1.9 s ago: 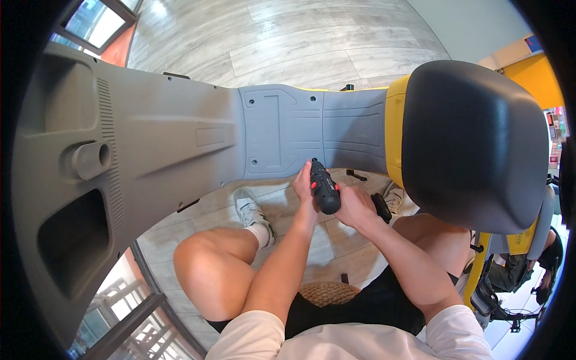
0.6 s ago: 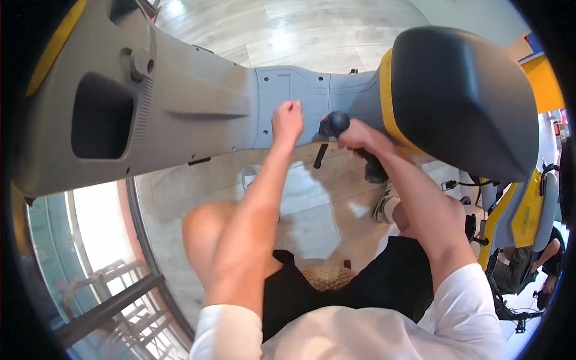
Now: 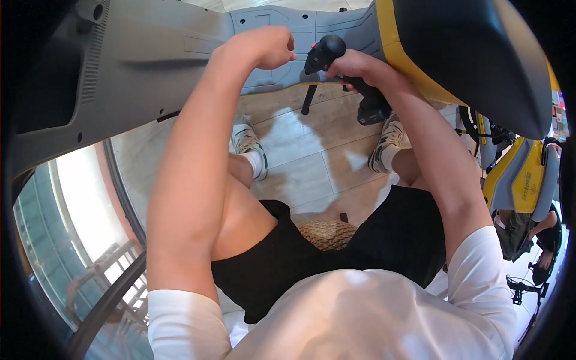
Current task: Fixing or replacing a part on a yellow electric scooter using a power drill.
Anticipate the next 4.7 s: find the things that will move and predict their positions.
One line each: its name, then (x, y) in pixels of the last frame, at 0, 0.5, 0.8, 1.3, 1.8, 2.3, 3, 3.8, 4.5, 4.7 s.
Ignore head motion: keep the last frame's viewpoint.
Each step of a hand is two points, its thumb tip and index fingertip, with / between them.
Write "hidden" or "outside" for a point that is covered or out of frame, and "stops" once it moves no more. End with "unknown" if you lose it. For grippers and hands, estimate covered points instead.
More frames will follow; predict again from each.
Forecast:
left hand: (295, 54)/(290, 47) (291, 55)/(287, 49) (290, 55)/(285, 50) (294, 53)/(288, 48) (294, 58)/(288, 48) (297, 59)/(289, 49) (294, 63)/(287, 54) (293, 65)/(286, 54) (292, 73)/(285, 65) (293, 86)/(289, 78)

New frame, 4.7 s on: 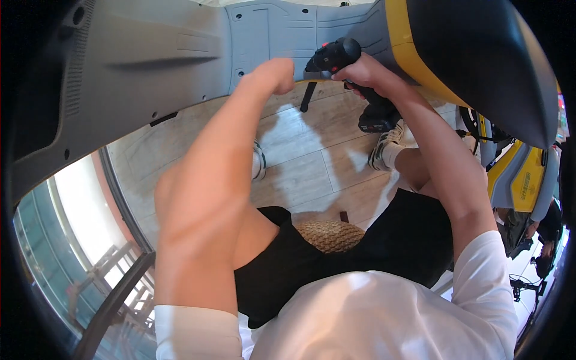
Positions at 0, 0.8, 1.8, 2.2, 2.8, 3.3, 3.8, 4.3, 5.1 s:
black cordless power drill: (336, 56) (347, 69) (340, 66) (344, 62) (340, 67) (348, 67) (349, 74) stops
left hand: (290, 84)/(285, 76) (315, 60)/(341, 64) (313, 62)/(341, 60) (318, 68)/(339, 74) (302, 77)/(299, 73) (302, 77)/(298, 73) (303, 73)/(301, 69) stops
right hand: (333, 78)/(338, 76) (344, 89)/(348, 90) (342, 89)/(342, 87) (345, 85)/(347, 86) (335, 87)/(339, 87) (340, 86)/(344, 89) (340, 94)/(343, 96) (342, 97)/(342, 97) (341, 99)/(342, 100)

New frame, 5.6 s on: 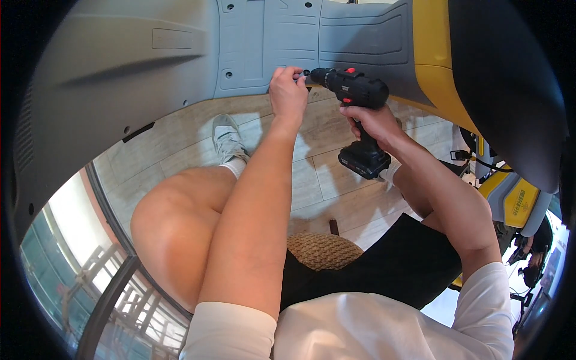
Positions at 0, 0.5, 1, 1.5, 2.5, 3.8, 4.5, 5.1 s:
black cordless power drill: (353, 88) (352, 88) (349, 89) (333, 72) (337, 68) (323, 93) (328, 84) (333, 84)
right hand: (341, 110)/(343, 112) (341, 110)/(343, 112) (340, 111)/(342, 111) (330, 95)/(334, 89) (343, 98)/(342, 92) (342, 110)/(342, 101) (330, 104)/(334, 80) (342, 98)/(348, 71)

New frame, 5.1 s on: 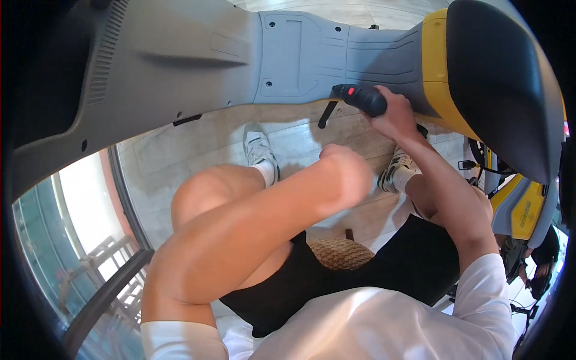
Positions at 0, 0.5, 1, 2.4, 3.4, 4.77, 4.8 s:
black cordless power drill: (362, 99) (366, 89) (367, 92) (368, 91) (367, 95) (346, 124) (349, 129)
left hand: (337, 191)/(339, 189) (340, 189)/(339, 190) (346, 191)/(344, 190) (352, 192)/(352, 189) (350, 199)/(354, 193) (340, 207)/(339, 206) (337, 214)/(338, 210)
right hand: (369, 112)/(375, 88) (363, 113)/(367, 108) (363, 113)/(367, 107) (365, 110)/(370, 104) (364, 121)/(367, 114) (367, 140)/(361, 128) (370, 146)/(364, 133)

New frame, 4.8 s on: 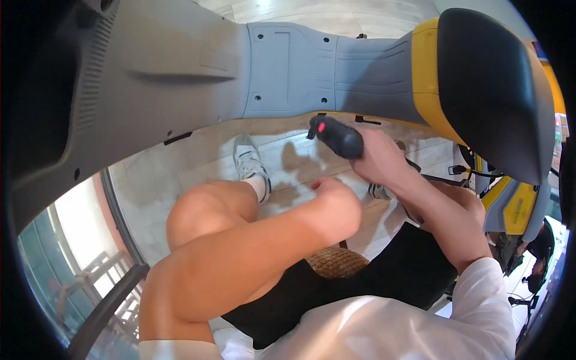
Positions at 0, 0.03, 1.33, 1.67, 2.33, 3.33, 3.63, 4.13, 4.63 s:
black cordless power drill: (337, 138) (341, 142) (327, 163) (286, 201) (290, 217) (354, 224) (344, 218) (329, 186) (324, 181)
small dark screw: hidden hidden hidden hidden hidden hidden hidden (371, 136) (384, 143)
left hand: (334, 221)/(333, 219) (332, 228)/(332, 223) (328, 100)/(341, 110) (308, 141)/(309, 155) (309, 167)/(307, 181) (383, 190)/(375, 199) (381, 175)/(374, 177) (365, 168)/(359, 175) (367, 176)/(358, 175)
right hand: (359, 153)/(353, 141) (362, 159)/(356, 146) (339, 190)/(342, 164) (422, 253)/(423, 239) (417, 194)/(414, 193) (516, 241)/(524, 240) (420, 180)/(418, 173) (377, 147)/(373, 137) (388, 150)/(384, 143)

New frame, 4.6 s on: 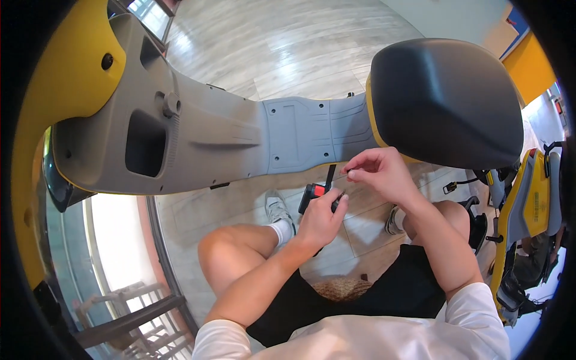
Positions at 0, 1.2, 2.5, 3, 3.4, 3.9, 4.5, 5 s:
black cordless power drill: (315, 207) (314, 209) (312, 221) (314, 222) (317, 226) (324, 242) (318, 205) (313, 201)
small dark screw: (347, 170) (348, 193) (351, 200) (355, 200) (353, 201) hidden hidden hidden
left hand: (346, 199)/(343, 201) (349, 203)/(344, 203) (351, 208)/(347, 204) (354, 209)/(352, 207) (356, 208)/(352, 210) (343, 189)/(342, 199) (283, 159)/(292, 164) (281, 162)/(284, 166)
right hand: (351, 175)/(347, 170) (352, 191)/(348, 187) (353, 202)/(355, 200) (357, 202)/(356, 202) (356, 201)/(357, 201) (358, 202)/(349, 181) (324, 222)/(320, 198) (321, 217)/(319, 195)

